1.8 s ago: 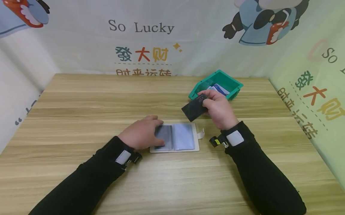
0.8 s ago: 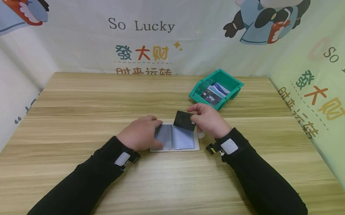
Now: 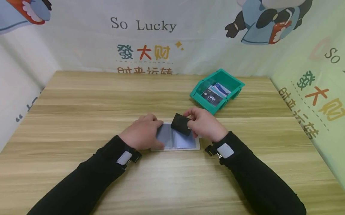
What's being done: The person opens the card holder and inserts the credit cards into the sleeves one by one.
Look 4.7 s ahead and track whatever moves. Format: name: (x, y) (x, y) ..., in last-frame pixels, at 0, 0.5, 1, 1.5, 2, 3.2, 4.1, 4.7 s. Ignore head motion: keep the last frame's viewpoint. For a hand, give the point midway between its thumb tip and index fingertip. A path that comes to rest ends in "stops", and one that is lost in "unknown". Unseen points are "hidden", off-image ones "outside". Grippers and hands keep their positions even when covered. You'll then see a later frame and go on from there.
black credit card: (182, 124) (178, 128) (177, 131) (175, 132) (173, 134) (169, 135) (166, 136) (165, 136)
right hand: (181, 119) (178, 124) (176, 125) (175, 127) (173, 131) (171, 127) (168, 127) (166, 129)

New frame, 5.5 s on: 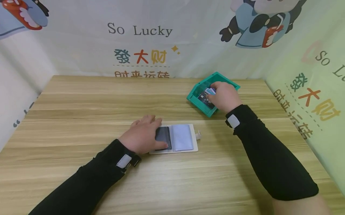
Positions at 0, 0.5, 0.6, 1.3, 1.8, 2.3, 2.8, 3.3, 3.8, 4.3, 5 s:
black VIP credit card: (206, 99) (203, 97) (203, 97) (203, 97) (203, 96) (203, 97) (204, 97) (206, 97) (209, 90) (191, 100) (172, 118)
right hand: (202, 93) (203, 99) (204, 100) (203, 100) (203, 99) (203, 96) (204, 96) (203, 91) (206, 85) (191, 94) (174, 111)

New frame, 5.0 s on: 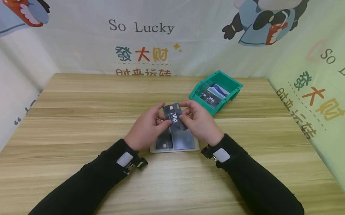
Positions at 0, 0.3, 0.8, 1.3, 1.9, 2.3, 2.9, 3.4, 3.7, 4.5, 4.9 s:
black VIP credit card: (174, 117) (171, 122) (166, 133) (168, 135) (171, 135) (174, 136) (177, 136) (180, 136) (180, 136) (182, 136) (183, 135)
left hand: (165, 111) (163, 113) (161, 122) (162, 125) (164, 125) (166, 126) (168, 128) (169, 128) (169, 127) (170, 125) (162, 128)
right hand: (176, 110) (176, 115) (183, 123) (183, 124) (183, 124) (183, 124) (183, 123) stops

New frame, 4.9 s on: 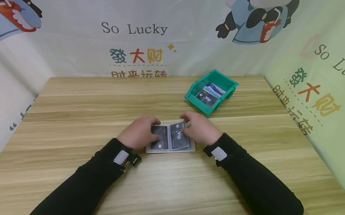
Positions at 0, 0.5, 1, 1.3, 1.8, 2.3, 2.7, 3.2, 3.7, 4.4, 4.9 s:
black VIP credit card: (180, 136) (178, 135) (176, 135) (175, 135) (171, 135) (167, 135) (165, 135) (162, 137) stops
right hand: (177, 123) (174, 125) (171, 124) (168, 125) (162, 130) (158, 135) (157, 138) (159, 141) (160, 142) (182, 109) (200, 93)

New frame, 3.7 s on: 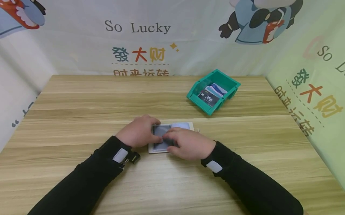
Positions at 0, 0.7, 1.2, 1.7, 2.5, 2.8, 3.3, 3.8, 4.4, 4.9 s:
black VIP credit card: (209, 98) (209, 98) (209, 98) (203, 95) (202, 94) (202, 94) (202, 94) (204, 95) (206, 88) (200, 87)
right hand: (162, 141) (184, 109) (202, 93) (203, 97) (204, 97) (203, 97) (204, 95) (203, 94) (203, 85) (200, 84)

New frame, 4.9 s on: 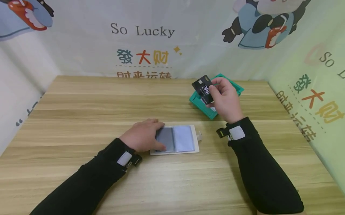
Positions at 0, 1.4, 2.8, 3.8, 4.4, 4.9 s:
black VIP credit card: (204, 90) (185, 123) (180, 135) (175, 138) stops
right hand: (203, 87) (183, 115) (179, 122) (173, 123) (174, 122) (172, 123)

